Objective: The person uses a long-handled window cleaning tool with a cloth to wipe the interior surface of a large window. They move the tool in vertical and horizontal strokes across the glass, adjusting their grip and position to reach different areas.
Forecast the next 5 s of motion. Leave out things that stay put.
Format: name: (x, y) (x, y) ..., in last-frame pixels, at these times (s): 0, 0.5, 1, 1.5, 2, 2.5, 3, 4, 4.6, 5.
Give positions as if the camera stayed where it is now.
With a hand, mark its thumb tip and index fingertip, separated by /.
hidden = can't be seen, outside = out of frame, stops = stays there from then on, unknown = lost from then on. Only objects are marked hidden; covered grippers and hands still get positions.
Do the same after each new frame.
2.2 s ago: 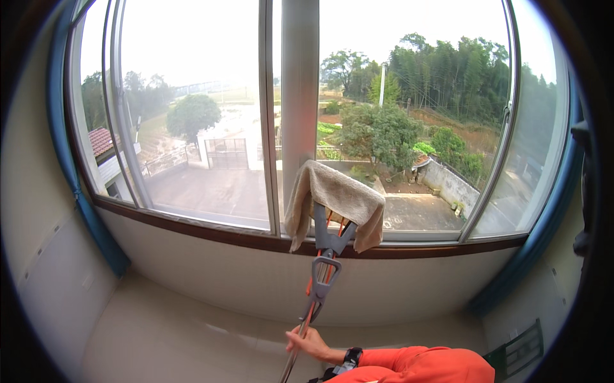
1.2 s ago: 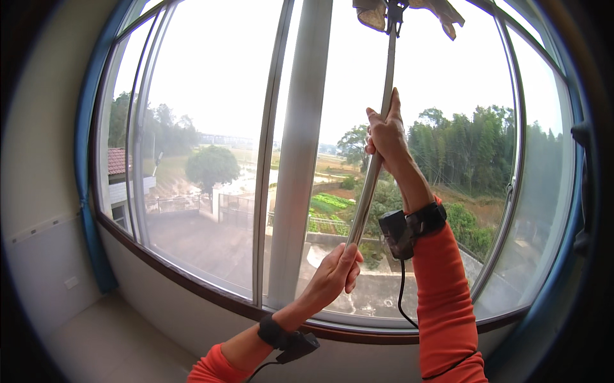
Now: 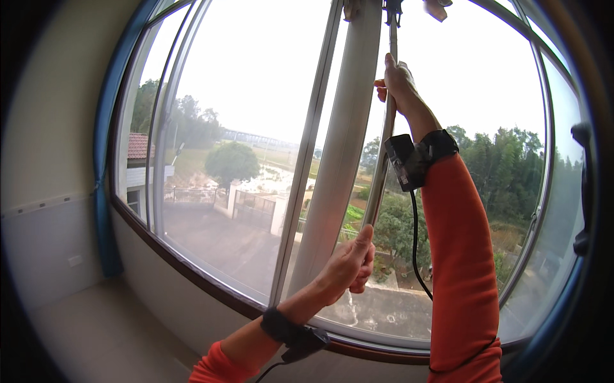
long-handled mop with beige cloth: (393, 34) (379, 102) (307, 330) (307, 323) (387, 57) (394, 41) (373, 167) (413, 52) (368, 227) (354, 266)
left hand: (365, 226)/(366, 262) (306, 351)/(303, 368) outside outside (292, 300)/(296, 330) (328, 219)/(330, 257) (289, 373)/outside (345, 264)/(328, 250) (378, 301)/(365, 295) (374, 338)/(367, 337)
right hand: (389, 53)/(390, 66) (357, 149)/(354, 143) (253, 368)/(252, 363) (257, 369)/(256, 364) (342, 143)/(368, 133) (351, 118)/(357, 120) (348, 213)/(350, 200) (378, 253)/(358, 257) outside outside

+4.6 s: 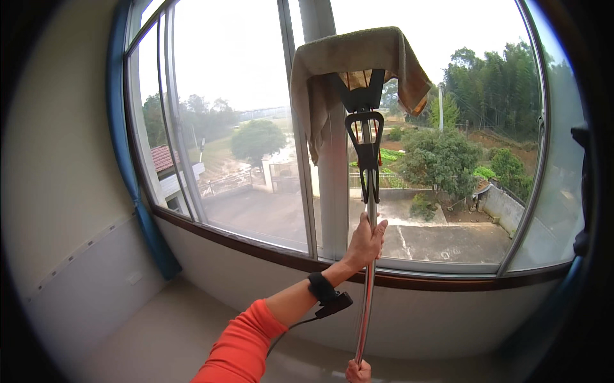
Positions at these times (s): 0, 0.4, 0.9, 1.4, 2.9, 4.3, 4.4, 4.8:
long-handled mop with beige cloth: (367, 156) (370, 196) (370, 109) (341, 16) outside outside outside outside
left hand: (387, 221)/(378, 218) (395, 259)/(390, 259) (388, 176)/(382, 179) (369, 74)/(356, 72) (361, 119)/(356, 103) (411, 62)/(371, 38) (413, 64)/(382, 45) (455, 74)/(424, 41)
right hand: (349, 359)/(350, 364) outside (343, 348)/(337, 346) (357, 254)/(361, 232) (377, 143)/(391, 114) (389, 147)/(402, 116) (394, 144)/(409, 114) (430, 146)/(447, 121)

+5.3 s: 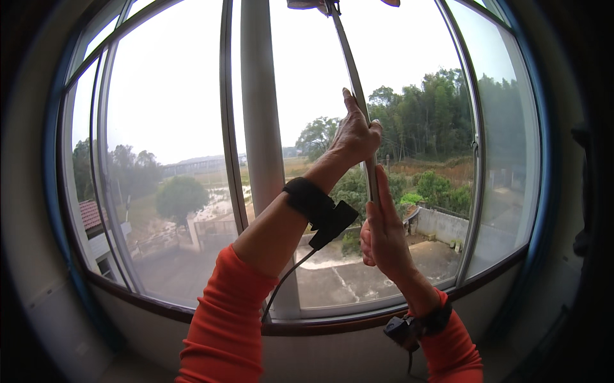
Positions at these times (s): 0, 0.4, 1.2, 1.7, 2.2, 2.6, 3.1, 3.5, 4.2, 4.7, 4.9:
long-handled mop with beige cloth: (342, 36) (335, 51) (371, 322) (359, 323) (366, 84) (374, 113) (371, 130) (356, 136) (366, 369) (371, 310) (368, 221)
left hand: (380, 123)/(341, 97) (355, 94)/(314, 75) (413, 346)/(402, 331) (402, 351)/(393, 346) (383, 131)/(353, 101) (394, 188)/(370, 154) (401, 209)/(372, 172) (390, 208)/(377, 199) outside (413, 357)/(411, 356) (405, 324)/(391, 308)
right hand: (372, 206)/(379, 173) (370, 263)/(380, 229) outside outside (368, 327)/(366, 317) (390, 355)/(380, 357) (390, 367)/(385, 371) (381, 358)/(383, 369) unknown

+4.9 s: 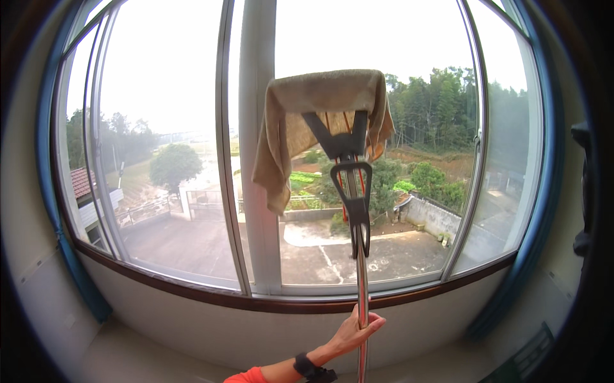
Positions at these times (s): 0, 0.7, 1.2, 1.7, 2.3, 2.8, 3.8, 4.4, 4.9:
long-handled mop with beige cloth: (357, 211) (315, 10) (375, 88) (377, 73) (385, 101) (369, 123) (313, 65) (316, 102) (334, 204)
left hand: (381, 324)/(369, 304) (280, 370)/(276, 359) (282, 375)/(284, 370) (296, 382)/(299, 377) (287, 380)/(290, 378) (299, 382)/(302, 381) (314, 316)/(325, 302) (307, 348)/(313, 352) outside
right hand: outside (353, 180)/(369, 154) (367, 314)/(374, 302) (360, 305)/(354, 299) (361, 324)/(362, 324) (346, 357)/(349, 353) (307, 281)/(313, 268) (311, 130)/(326, 122) (301, 255)/(310, 236)

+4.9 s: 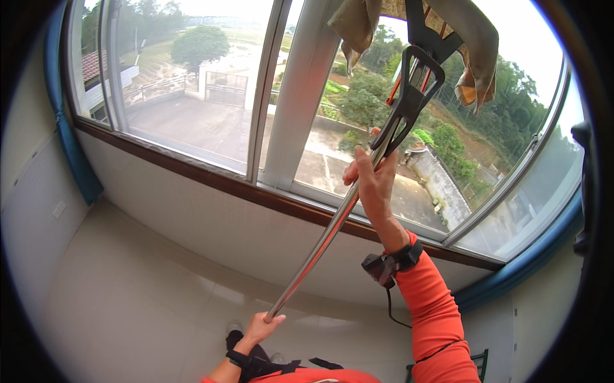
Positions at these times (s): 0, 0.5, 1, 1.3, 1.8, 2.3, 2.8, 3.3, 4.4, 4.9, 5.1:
long-handled mop with beige cloth: (408, 107) (286, 244) (252, 271) (267, 276) (380, 271) (386, 266) (269, 279) (280, 272) (434, 160) (323, 279) (341, 270)
left hand: (284, 318)/(273, 326) (206, 381)/outside outside outside (198, 353)/(190, 358) (181, 340)/(175, 349) outside outside (279, 312)/(268, 316) (193, 369)/(188, 371) (205, 357)/(200, 360)
right hand: (360, 147)/(374, 129) (248, 284)/(262, 269) (234, 309)/(237, 304) (249, 309)/(252, 304) (357, 289)/(362, 288) (354, 274)/(358, 276) (237, 309)/(243, 313) (249, 305)/(251, 311) (419, 189)/(415, 199) (304, 300)/(298, 305) (326, 289)/(320, 293)

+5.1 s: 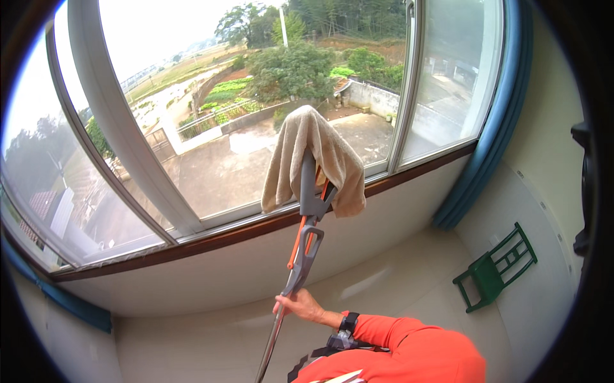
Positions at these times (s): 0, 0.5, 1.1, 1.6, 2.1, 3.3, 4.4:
long-handled mop with beige cloth: (302, 260) (337, 126) (305, 223) (318, 79) outside outside hidden
left hand: outside (265, 323)/(261, 329) (267, 372)/(265, 374) (290, 328)/(295, 334) (331, 275)/(335, 288) (287, 188)/(301, 211) (134, 167)/(172, 176)
right hand: (278, 298)/(277, 303) (308, 165)/(307, 183) (282, 266)/(281, 278) (299, 133)/(296, 154) (325, 196)/(351, 156) (263, 98)/(273, 72) (86, 42)/(104, 19)

